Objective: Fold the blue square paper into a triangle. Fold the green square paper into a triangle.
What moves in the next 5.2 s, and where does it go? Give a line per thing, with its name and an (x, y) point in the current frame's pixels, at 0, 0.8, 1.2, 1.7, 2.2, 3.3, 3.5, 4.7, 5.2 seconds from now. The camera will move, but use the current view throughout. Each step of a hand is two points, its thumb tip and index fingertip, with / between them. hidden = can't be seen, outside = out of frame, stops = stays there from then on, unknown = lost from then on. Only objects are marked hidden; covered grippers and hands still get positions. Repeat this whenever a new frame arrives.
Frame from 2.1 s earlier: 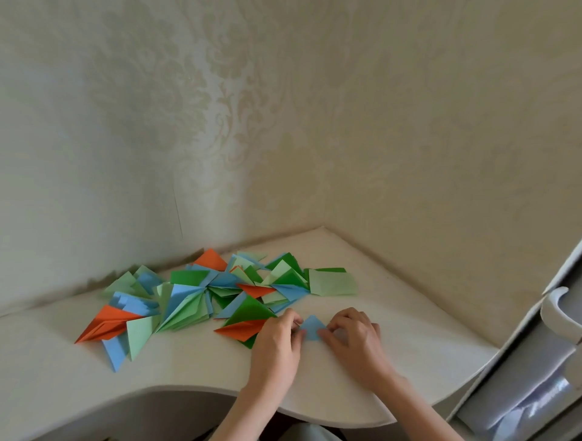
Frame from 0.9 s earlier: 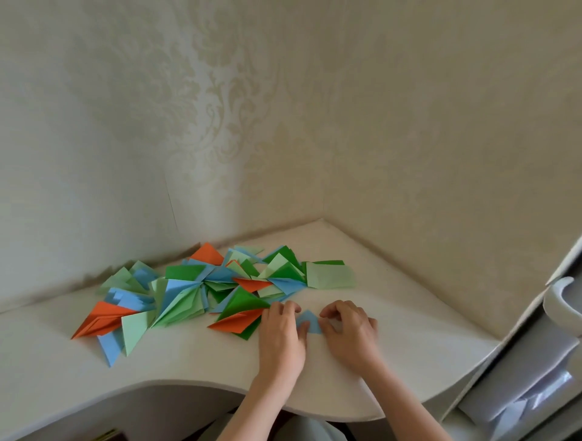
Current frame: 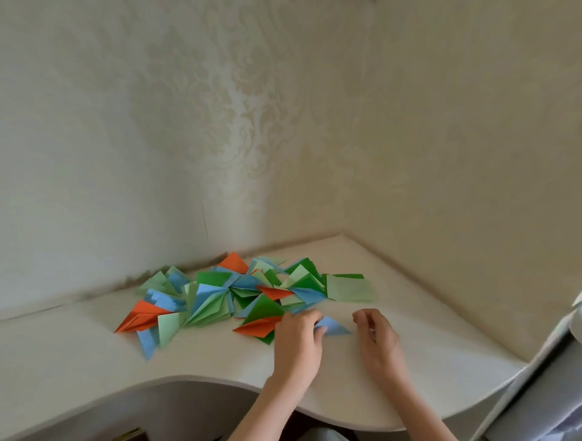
blue square paper: (329, 326) (284, 317) (263, 312) stops
light green square paper: (349, 288) (349, 288) (338, 287) (345, 287) (361, 318) (358, 317) (357, 318) (350, 322) (350, 321)
left hand: (323, 319)/(322, 314) (307, 289)/(305, 275) (323, 315)/(326, 303) (320, 317)/(324, 305) (342, 330)/(345, 326) (348, 329)/(351, 324) (332, 324)/(345, 321) (345, 333)/(341, 333) (346, 325)/(329, 323)
right hand: (358, 315)/(354, 321) (351, 324)/(348, 319) (328, 299)/(340, 275) (339, 299)/(341, 301) (353, 340)/(352, 339) (361, 342)/(357, 329) (354, 340)/(355, 332) (356, 344)/(361, 344) (349, 337)/(362, 343)

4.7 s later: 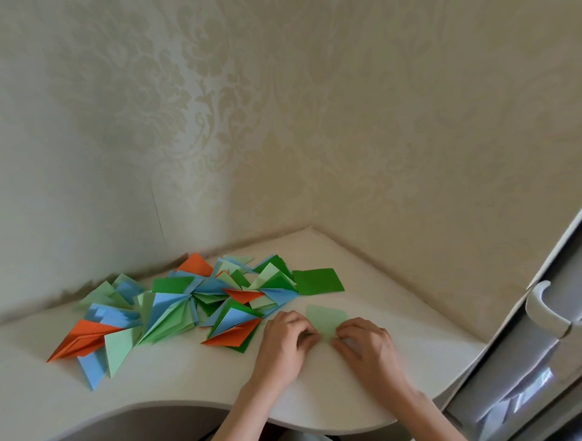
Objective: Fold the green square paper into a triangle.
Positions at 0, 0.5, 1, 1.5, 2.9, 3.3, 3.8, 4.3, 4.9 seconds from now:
light green square paper: (326, 321) (324, 320) (324, 324) (328, 316) (306, 321) (305, 326) (303, 330) (304, 328) (283, 302)
left hand: (320, 332)/(316, 332) (320, 323)/(303, 322) (299, 323)/(295, 319) (333, 339)/(333, 318) (301, 324)/(296, 313) (295, 324)/(293, 316) (281, 326)/(288, 317) (294, 324)/(289, 307) (273, 297)/(273, 285)
right hand: (332, 342)/(337, 342) (324, 335)/(337, 341) (334, 340)/(337, 332) (336, 338)/(336, 331) (308, 325)/(326, 334) (310, 327)/(322, 319) (321, 329)/(322, 323) (318, 332)/(322, 325) (332, 318)/(331, 325)

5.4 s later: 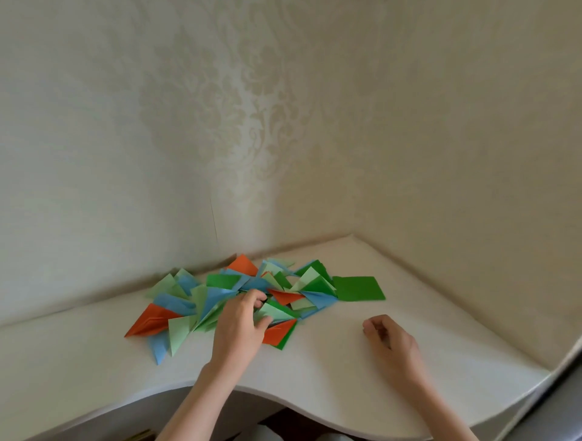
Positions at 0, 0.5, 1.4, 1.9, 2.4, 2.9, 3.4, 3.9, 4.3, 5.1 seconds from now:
dark green square paper: (358, 288) (352, 288) (373, 319) (374, 323) (370, 326) (364, 318) (369, 323) (360, 322) stops
left hand: (271, 311)/(267, 297) (338, 317)/(344, 304) (359, 329)/(358, 325) (366, 329)/(358, 323) (345, 323)/(353, 326) (341, 334)/(356, 323) (350, 328)/(356, 325) (354, 326)/(354, 321) (358, 324)/(351, 311) (363, 334)/(367, 321)
right hand: (367, 325)/(368, 334) (355, 304)/(357, 278) (367, 337)/(369, 338) (364, 334)/(366, 318) (380, 333)/(372, 327) (376, 328)/(373, 330) (370, 340)/(370, 343) (364, 333)/(370, 339) (359, 334)/(366, 328) (371, 336)/(366, 328)

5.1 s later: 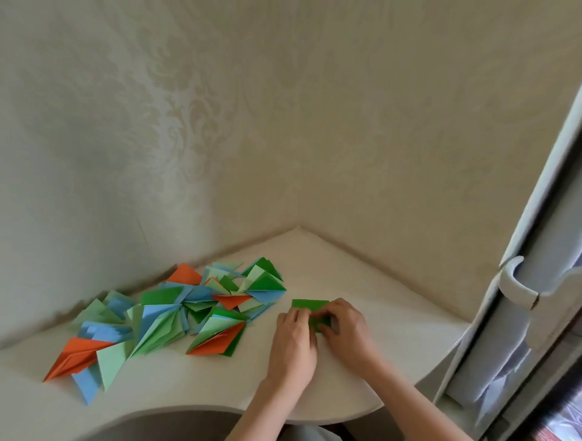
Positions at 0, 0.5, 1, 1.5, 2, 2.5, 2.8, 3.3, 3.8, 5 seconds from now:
dark green square paper: (312, 310) (308, 330) (289, 330) (291, 326) (288, 329) (291, 322) (295, 321) stops
left hand: (310, 324)/(313, 310) (320, 338)/(303, 319) (276, 336)/(275, 336) (284, 321)/(281, 313) (278, 326)/(274, 320) (281, 332)/(282, 325) (286, 333)/(284, 330) (284, 319)/(273, 315) (287, 315)/(276, 309) (279, 314)/(277, 301)
right hand: (320, 324)/(314, 317) (337, 333)/(313, 307) (303, 332)/(304, 330) (289, 323)/(304, 332) (293, 327)/(305, 324) (301, 333)/(302, 328) (305, 329)/(304, 330) (303, 318)/(315, 330) (301, 321)/(313, 313) (311, 320)/(310, 313)

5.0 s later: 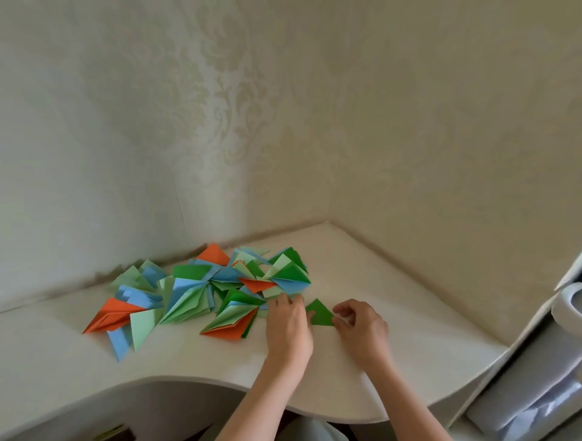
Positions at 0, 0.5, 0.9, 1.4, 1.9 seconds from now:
dark green square paper: (318, 314) (325, 321) (314, 318) (249, 331) (237, 309)
stack of orange and green folded triangles: (231, 326) (231, 326) (231, 326) (213, 303) (208, 308)
left hand: (302, 306)/(301, 292) (319, 321)/(319, 311) (232, 348)/(219, 302) (217, 307)/(218, 297) (223, 315)/(219, 304)
right hand: (333, 316)/(334, 309) (327, 319)/(329, 320) (326, 322)/(323, 317) (260, 332)/(260, 325) (237, 307)/(246, 296)

